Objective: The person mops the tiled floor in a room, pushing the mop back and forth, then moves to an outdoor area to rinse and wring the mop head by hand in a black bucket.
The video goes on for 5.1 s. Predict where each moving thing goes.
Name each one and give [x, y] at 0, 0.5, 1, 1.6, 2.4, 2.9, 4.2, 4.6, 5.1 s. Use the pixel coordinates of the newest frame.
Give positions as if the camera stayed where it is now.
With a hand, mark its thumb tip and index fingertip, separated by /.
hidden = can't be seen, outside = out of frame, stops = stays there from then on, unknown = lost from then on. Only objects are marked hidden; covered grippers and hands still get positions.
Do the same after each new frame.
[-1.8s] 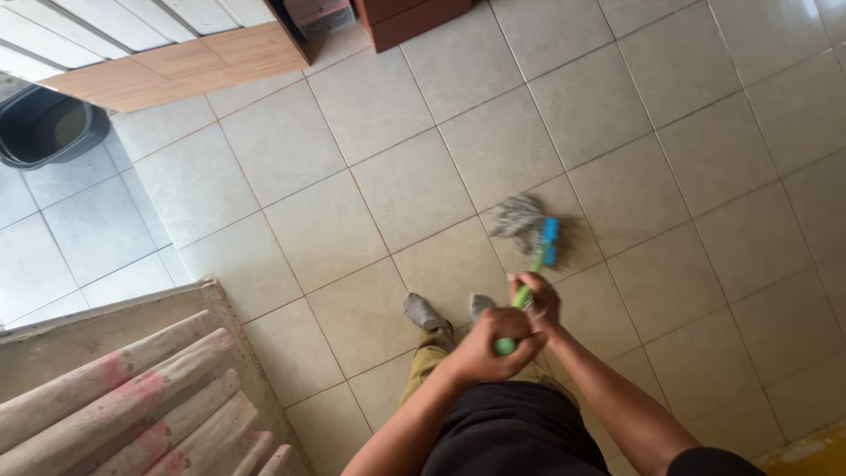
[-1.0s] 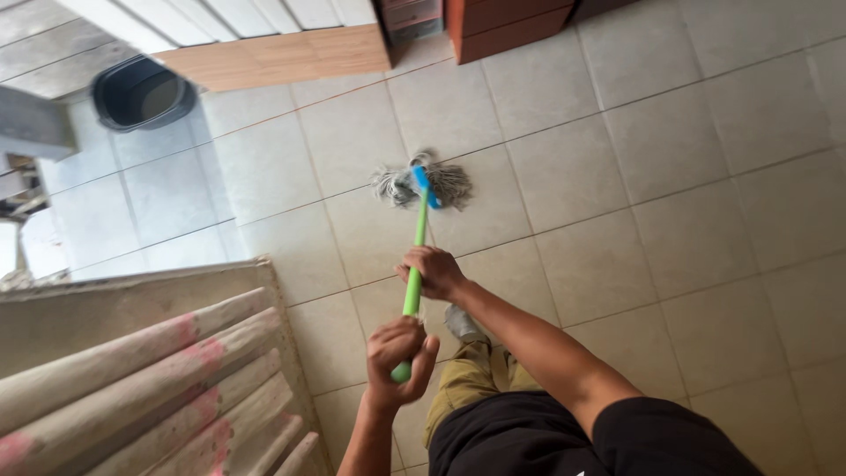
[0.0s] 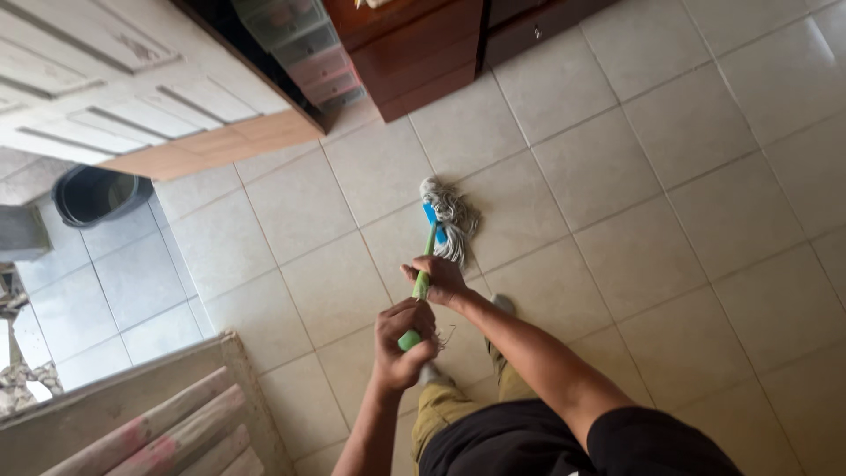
string mop with green handle and blue head: [430, 249] [603, 206] [460, 185] [591, 130] [438, 77] [723, 7] outside outside [402, 106]
left hand: [442, 334]/[424, 340] [595, 252]/[581, 266] [481, 249]/[479, 265] [552, 163]/[545, 173] [462, 81]/[452, 101] [695, 19]/[689, 30] outside outside/[620, 19] [445, 106]/[454, 127]
right hand: [404, 271]/[421, 278] [559, 224]/[570, 233] [429, 230]/[446, 236] [547, 168]/[556, 176] [408, 154]/[422, 158] [651, 79]/[654, 82] [660, 1]/[664, 5] [569, 60]/[577, 59] [422, 177]/[433, 169]

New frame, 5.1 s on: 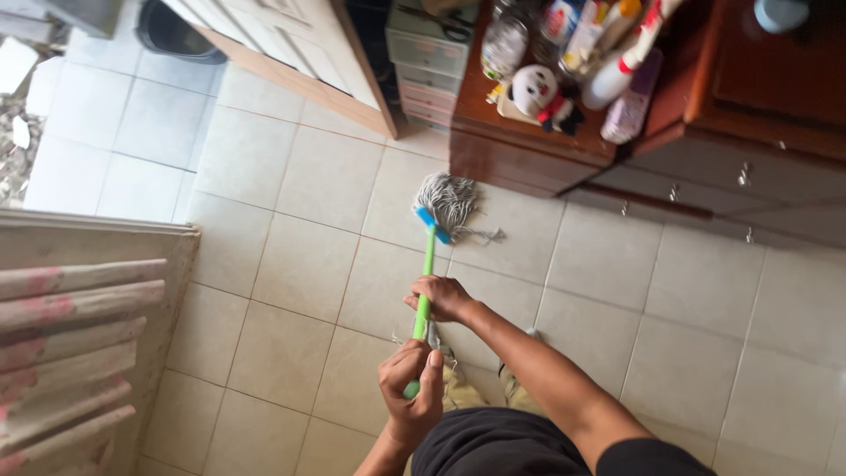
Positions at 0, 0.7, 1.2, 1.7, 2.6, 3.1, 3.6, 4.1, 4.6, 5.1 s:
string mop with green handle and blue head: [428, 262] [547, 295] [329, 238] [474, 279] [385, 295] [618, 394] [485, 371] [570, 404] [521, 416] [261, 354]
left hand: [434, 350]/[426, 375] [504, 336]/[490, 345] [296, 337]/[304, 347] [424, 327]/[420, 337] [420, 411]/[394, 426] [585, 466]/[565, 471] outside outside outside outside
right hand: [409, 302]/[423, 301] [508, 300]/[519, 304] [331, 279]/[343, 275] [457, 298]/[468, 303] [378, 312]/[391, 314] [566, 379]/[576, 386] [463, 373]/[475, 375] [528, 406]/[534, 392] [482, 406]/[492, 405] [284, 360]/[296, 352]

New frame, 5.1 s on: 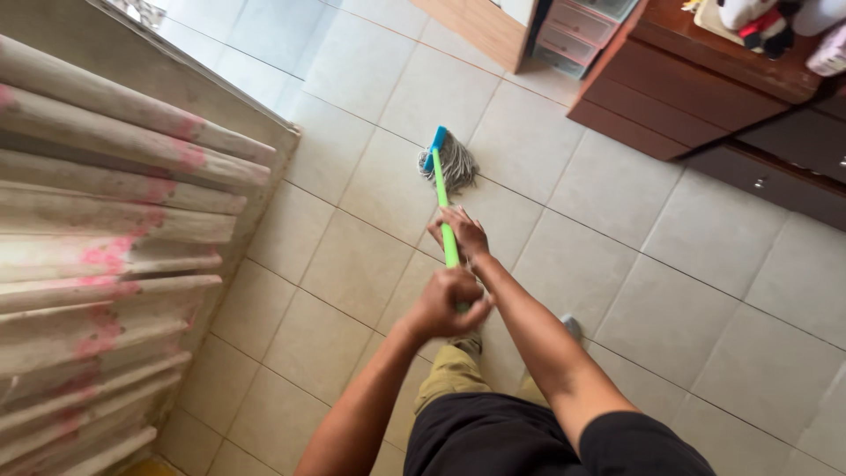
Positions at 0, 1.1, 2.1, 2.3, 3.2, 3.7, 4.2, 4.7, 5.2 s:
string mop with green handle and blue head: [443, 198] [432, 233] [558, 248] [520, 225] [434, 134] [421, 141] [207, 3] [290, 47] [293, 44]
left hand: [492, 302]/[467, 311] [480, 315]/[465, 328] [509, 273]/[489, 286] [496, 252]/[474, 267] [424, 135]/[411, 158] [361, 125]/[349, 144] [196, 35]/[181, 44] [209, 55]/[197, 67] [218, 55]/[201, 67]
right hand: [431, 230]/[440, 226] [433, 252]/[437, 253] [526, 262]/[538, 267] [497, 245]/[506, 249] [441, 180]/[444, 177] [411, 180]/[414, 171] [236, 65]/[245, 70] [306, 103]/[314, 107] [310, 101]/[315, 103]

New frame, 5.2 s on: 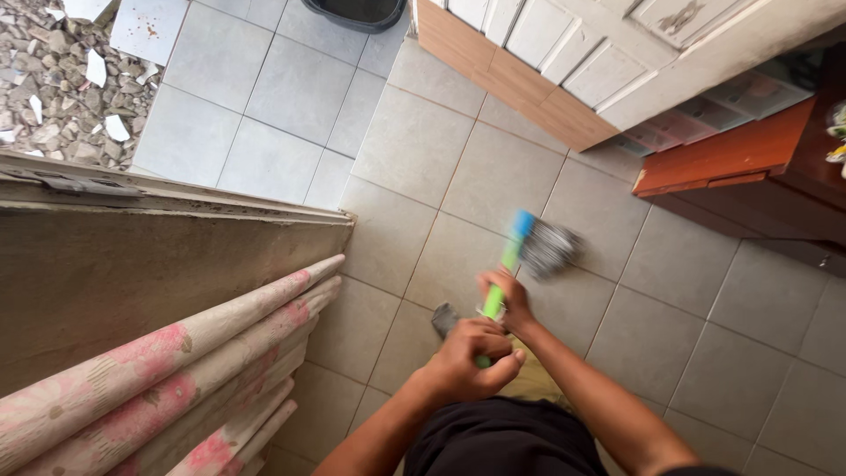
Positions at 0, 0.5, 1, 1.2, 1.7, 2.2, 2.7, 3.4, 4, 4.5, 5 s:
string mop with green handle and blue head: [508, 262] [440, 170] [687, 223] [699, 221] [590, 83] [662, 166] [475, 59] [471, 84] [414, 99] [409, 121] [603, 250]
left hand: [519, 361]/[491, 369] [539, 280]/[517, 288] [704, 269]/[671, 274] [702, 251]/[675, 260] [657, 134]/[634, 151] [695, 197]/[656, 207] [431, 71]/[420, 77] [428, 99]/[418, 120] [430, 122]/[401, 145] [465, 184]/[436, 205] [588, 271]/[574, 288]
right hand: [480, 283]/[482, 282] [428, 218]/[435, 215] [624, 244]/[627, 247] [627, 235]/[628, 240] [532, 125]/[540, 133] [600, 202]/[609, 212] [424, 109]/[439, 117] [440, 144]/[455, 151] [400, 159]/[415, 168] [399, 175]/[417, 177] [557, 265]/[575, 271]

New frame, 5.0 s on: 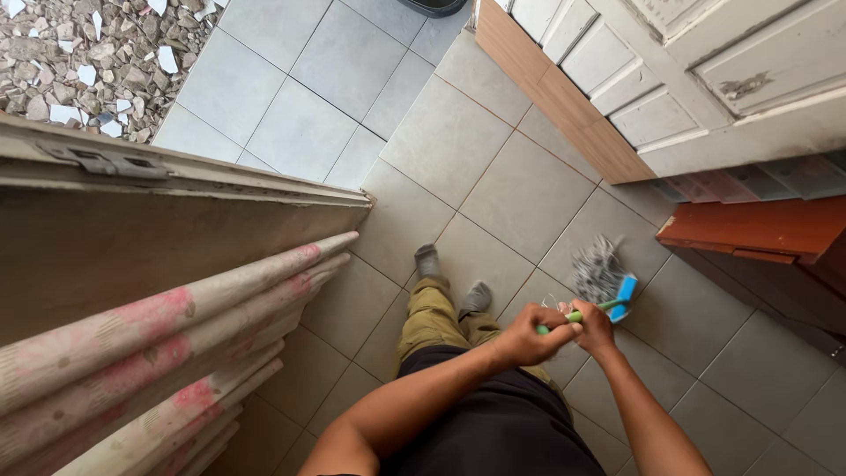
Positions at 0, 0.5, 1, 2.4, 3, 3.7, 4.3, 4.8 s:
string mop with green handle and blue head: [600, 307] [436, 248] [377, 218] [482, 238] [701, 314] [678, 262] [570, 234] [621, 256]
left hand: [575, 331]/[558, 344] [445, 337]/[420, 351] [372, 340]/[336, 348] [479, 378]/[447, 374] [656, 353]/[628, 354] [663, 332]/[645, 339] [628, 345]/[598, 358] [637, 287]/[604, 292]
right hand: [555, 304]/[571, 314] [419, 266]/[432, 273] [363, 248]/[376, 253] [436, 263]/[446, 268] [620, 305]/[620, 307] [604, 269]/[610, 278] [520, 256]/[530, 263] [567, 260]/[576, 273]

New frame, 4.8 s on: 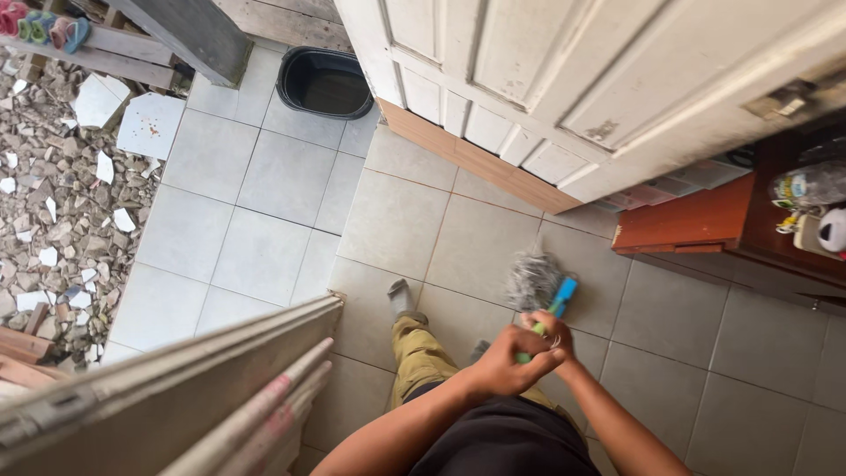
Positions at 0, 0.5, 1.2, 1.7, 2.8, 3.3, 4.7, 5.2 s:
string mop with green handle and blue head: [550, 312] [375, 183] [408, 196] [408, 216] [477, 273] [298, 162] [309, 200] [483, 274]
left hand: [552, 357]/[530, 369] [313, 210]/[309, 227] [366, 222]/[354, 240] [347, 250]/[332, 267] [426, 289]/[406, 306] [308, 220]/[294, 242] [360, 257]/[338, 278] [448, 327]/[424, 337]
right hand: [516, 320]/[529, 328] [357, 217]/[370, 223] [401, 233]/[418, 239] [384, 247]/[398, 258] [446, 288]/[459, 298] [304, 203]/[321, 205] [323, 232]/[334, 235] [461, 293]/[474, 304]

